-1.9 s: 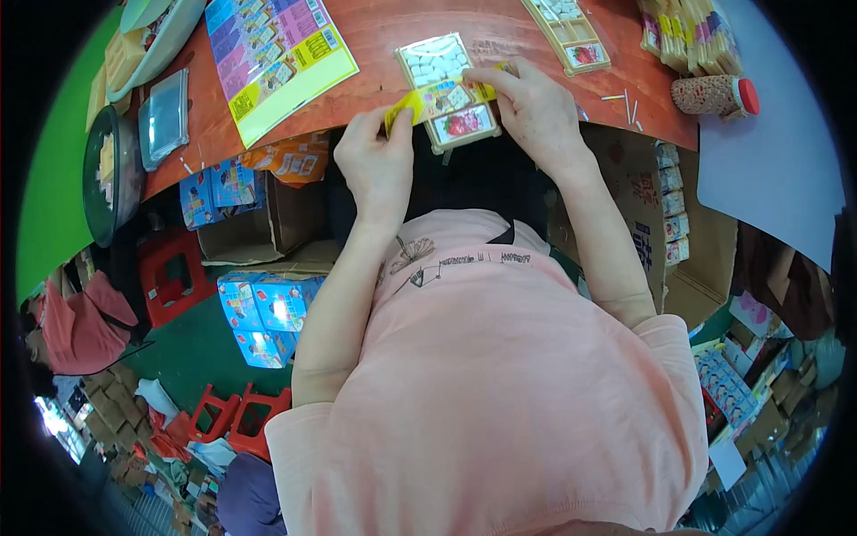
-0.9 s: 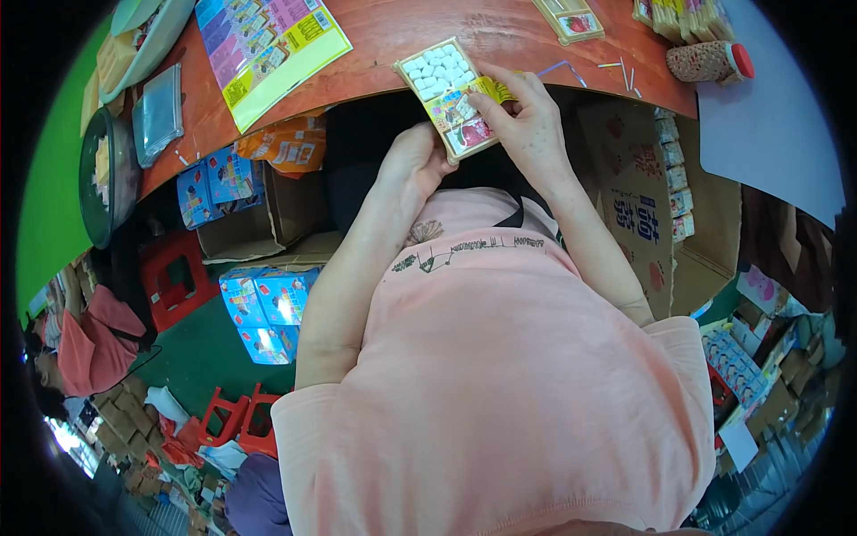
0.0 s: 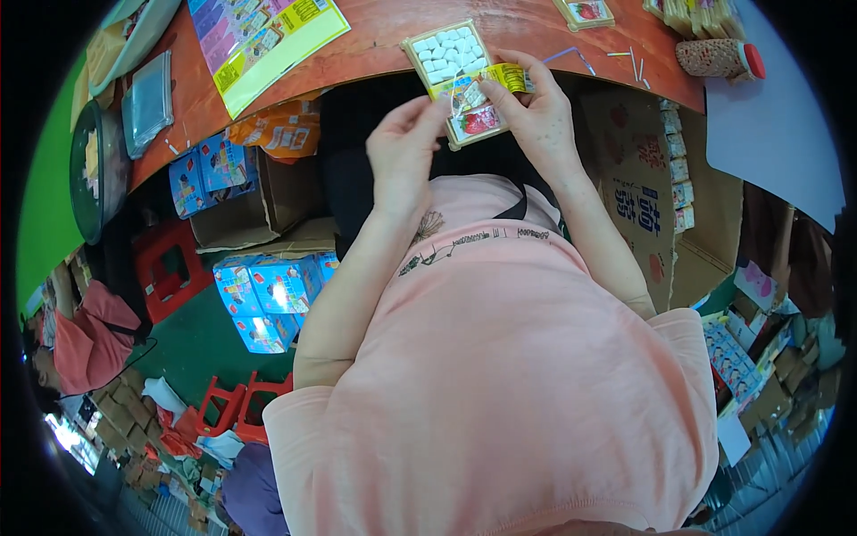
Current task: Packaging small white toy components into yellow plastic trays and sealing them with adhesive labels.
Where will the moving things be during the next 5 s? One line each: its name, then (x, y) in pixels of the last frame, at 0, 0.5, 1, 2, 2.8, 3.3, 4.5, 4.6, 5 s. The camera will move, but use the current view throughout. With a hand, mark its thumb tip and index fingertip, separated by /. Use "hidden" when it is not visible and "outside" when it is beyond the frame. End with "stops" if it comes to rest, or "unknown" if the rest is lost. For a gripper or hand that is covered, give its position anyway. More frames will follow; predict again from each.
yellow tray filled with white pieces: (458, 83) (501, 188) (533, 229) outside hidden hidden hidden hidden hidden
yellow tray filled with white pieces: (584, 11) hidden hidden hidden outside outside outside stops
yellow adhesive label strip: (467, 92) (491, 160) (532, 187) (572, 6) hidden hidden hidden hidden hidden
yellow adhesive label strip: (269, 40) (269, 40) (269, 40) (269, 40) (269, 40) (295, 66) (321, 74) (321, 73) (316, 37)
colorful label sheet: (260, 33) (260, 33) (260, 33) (260, 33) (251, 16) (297, 30) (343, 44) (343, 43) (331, 36)
left hand: (430, 100)/(426, 97) (459, 177)/(482, 161) (496, 195)/(537, 178) (487, 82)/(469, 34) (257, 93)/(248, 85) (325, 97)/(306, 82) (289, 124)/(288, 117) (288, 124)/(289, 115) (253, 104)/(265, 104)
right hand: (484, 87)/(499, 55) (572, 162)/(564, 157) (559, 198)/(540, 171) outside outside outside (282, 118)/(284, 111) (285, 115)/(286, 109) (334, 7)/(326, 9)

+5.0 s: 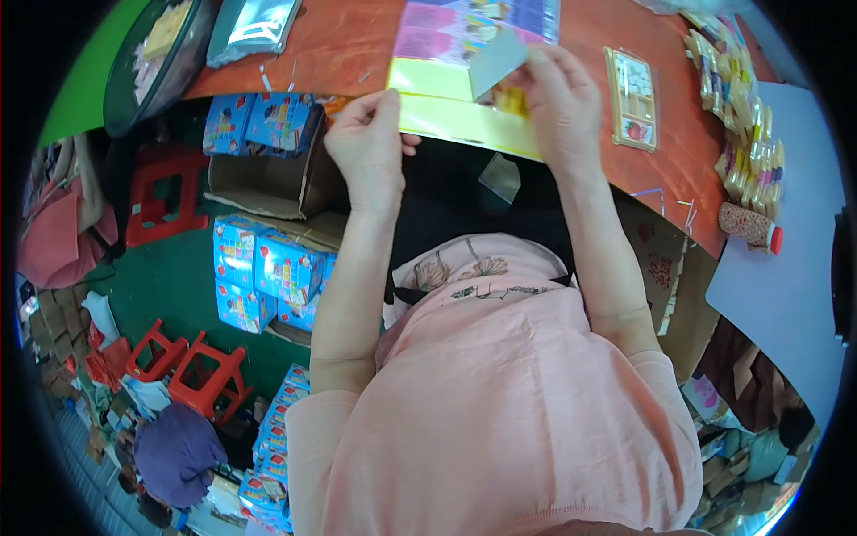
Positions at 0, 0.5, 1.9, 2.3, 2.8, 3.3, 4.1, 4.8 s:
yellow tray filled with white pieces: (632, 99) (632, 99) (632, 99) (632, 99) (615, 96) (615, 88) (602, 105) (630, 120)
yellow adhesive label strip: (501, 74) (682, 130) (627, 102) (681, 128) (707, 161) (697, 161) (698, 145) (633, 123)
colorful label sheet: (471, 60) outside (397, 0) stops
left hand: (392, 89)/(399, 95) (491, 88)/(477, 59) (600, 90)/(592, 94) (622, 83)/(601, 72) (626, 151)/(627, 115) (644, 139)/(639, 104) (635, 135)/(642, 92) (592, 96)/(587, 102)
right hand: (534, 60)/(523, 54) (671, 152)/(684, 145) (660, 113)/(673, 98) (720, 157)/(735, 147) (735, 205)/(747, 200) (726, 204)/(736, 199) (731, 196)/(739, 185) (671, 150)/(675, 138)

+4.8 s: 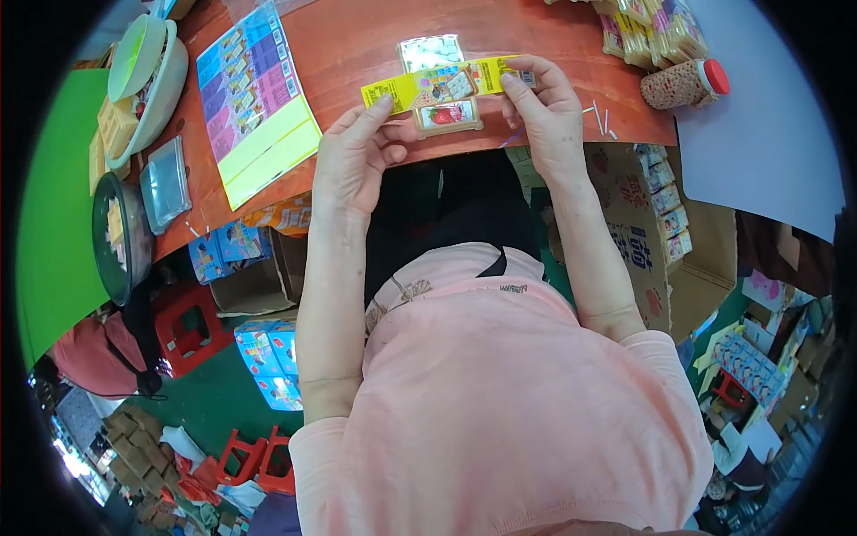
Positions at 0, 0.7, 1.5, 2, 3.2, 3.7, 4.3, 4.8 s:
yellow tray filled with white pieces: (439, 84) (438, 83) (437, 163) (452, 165) (461, 270) (496, 298) (490, 305) (502, 301)
yellow adhesive label strip: (446, 84) (439, 86) (444, 167) (462, 168) (452, 241) (494, 270) (492, 272) (499, 268)
left hand: (380, 99)/(391, 102) (393, 98)/(392, 109) (418, 169)/(436, 163) (440, 172)/(448, 176) (429, 256)/(451, 247) (468, 275)/(492, 261) (483, 276)/(491, 244) (484, 266)/(490, 244)
right hand: (506, 76)/(507, 60) (482, 89)/(460, 78) (466, 176)/(458, 159) (482, 176)/(477, 156) (543, 238)/(526, 240) (514, 274)/(501, 272) (509, 266)/(489, 257) (500, 255)/(492, 241)

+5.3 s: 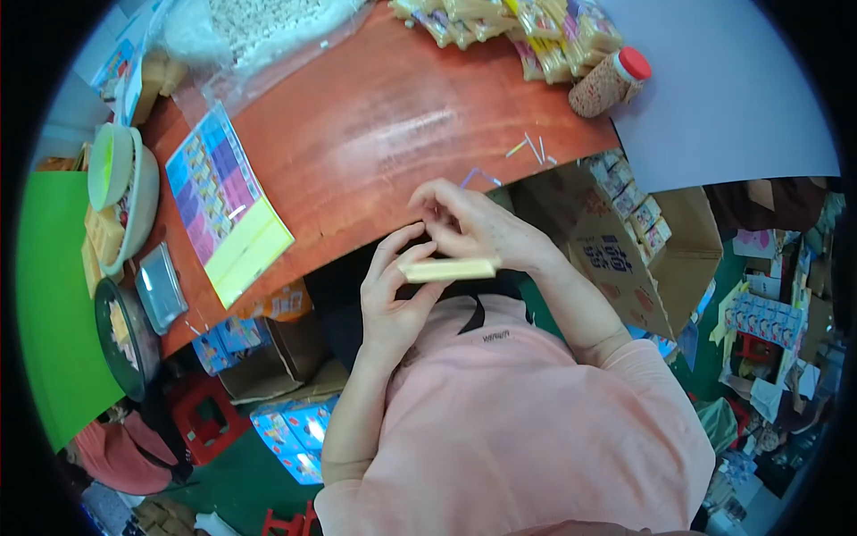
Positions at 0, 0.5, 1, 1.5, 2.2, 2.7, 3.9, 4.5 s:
yellow tray filled with white pieces: (450, 269) (372, 156) outside outside hidden hidden hidden hidden
yellow adhesive label strip: (428, 245) (389, 171) outside hidden hidden hidden hidden hidden
colorful label sheet: (225, 204) (225, 204) (225, 204) (225, 204) (225, 204) (229, 202) (261, 160) (131, 80)
left hand: (445, 274)/(432, 243) (385, 178)/(377, 160) (389, 68)/(382, 69) (392, 32)/(390, 26) (243, 175)/(235, 165) (232, 251)/(210, 252) (203, 232)/(188, 213) (88, 127)/(89, 122)
right hand: (435, 226)/(421, 205) (386, 236)/(404, 122) outside outside (383, 66)/(379, 39) (250, 209)/(240, 175) (303, 98)/(265, 113) (265, 129)/(255, 132)

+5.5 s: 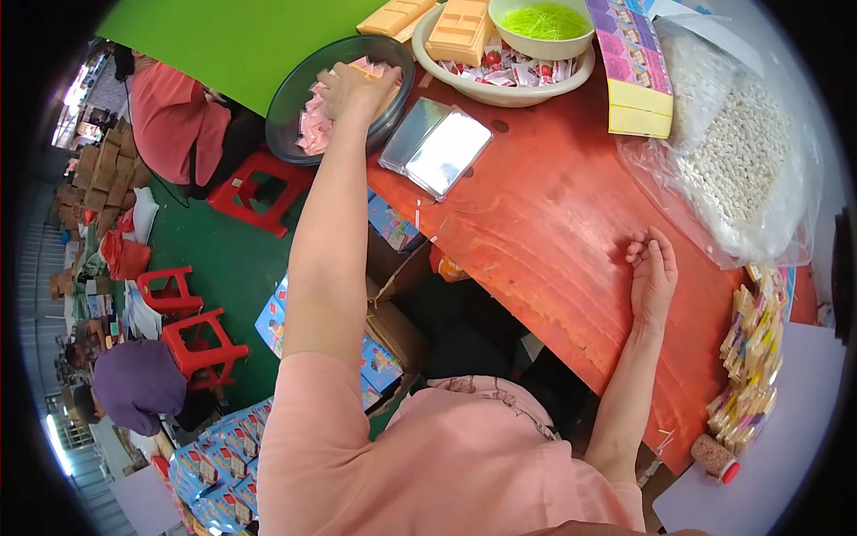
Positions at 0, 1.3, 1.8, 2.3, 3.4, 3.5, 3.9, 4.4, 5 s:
stack of empty yellow trays: (372, 86) (646, 246) (665, 254) (647, 237) (650, 234) (650, 232) (599, 207) (600, 214) (576, 199)
empty yellow tray: hidden hidden hidden (700, 303) (706, 323) stops
left hand: (388, 73)/(342, 66) (666, 232)/(673, 223) (679, 254)/(677, 238) (663, 230)/(658, 221) (671, 236)/(661, 216) (672, 237)/(660, 215) (625, 197)/(609, 187) (622, 203)/(609, 190) (595, 188)/(583, 174)
right hand: (654, 244)/(649, 228) (668, 276)/(670, 266) (643, 296)/(646, 300) (680, 319)/(685, 329) (641, 281)/(644, 287) (635, 276)/(635, 278) (643, 264)/(648, 276) (606, 254)/(602, 261) (567, 243)/(569, 246)

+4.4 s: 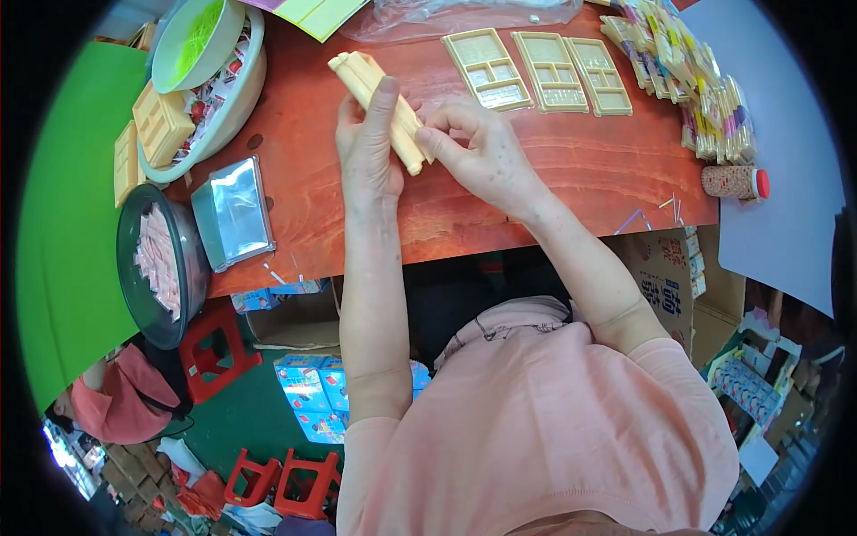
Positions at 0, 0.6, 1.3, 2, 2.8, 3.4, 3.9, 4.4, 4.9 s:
stack of empty yellow trays: (382, 110) (348, 126) (312, 154) (346, 220) (566, 187) (564, 187) (517, 187) (528, 185) (504, 191)
empty yellow tray: hidden hidden hidden (453, 170) (635, 169) stops
left hand: (386, 80)/(376, 80) (349, 100)/(341, 96) (293, 135)/(316, 127) (326, 212)/(340, 186) (580, 186)/(551, 161) (572, 202)/(550, 181) (526, 197)/(507, 179) (534, 206)/(514, 187) (506, 223)/(508, 221)
right hand: (424, 133)/(432, 141) (379, 167)/(390, 165) (351, 165)/(363, 163) (491, 215)/(503, 218) (580, 224)/(575, 226) (584, 217)/(585, 222) (586, 194)/(598, 201) (549, 228)/(547, 232) (529, 229)/(525, 231)

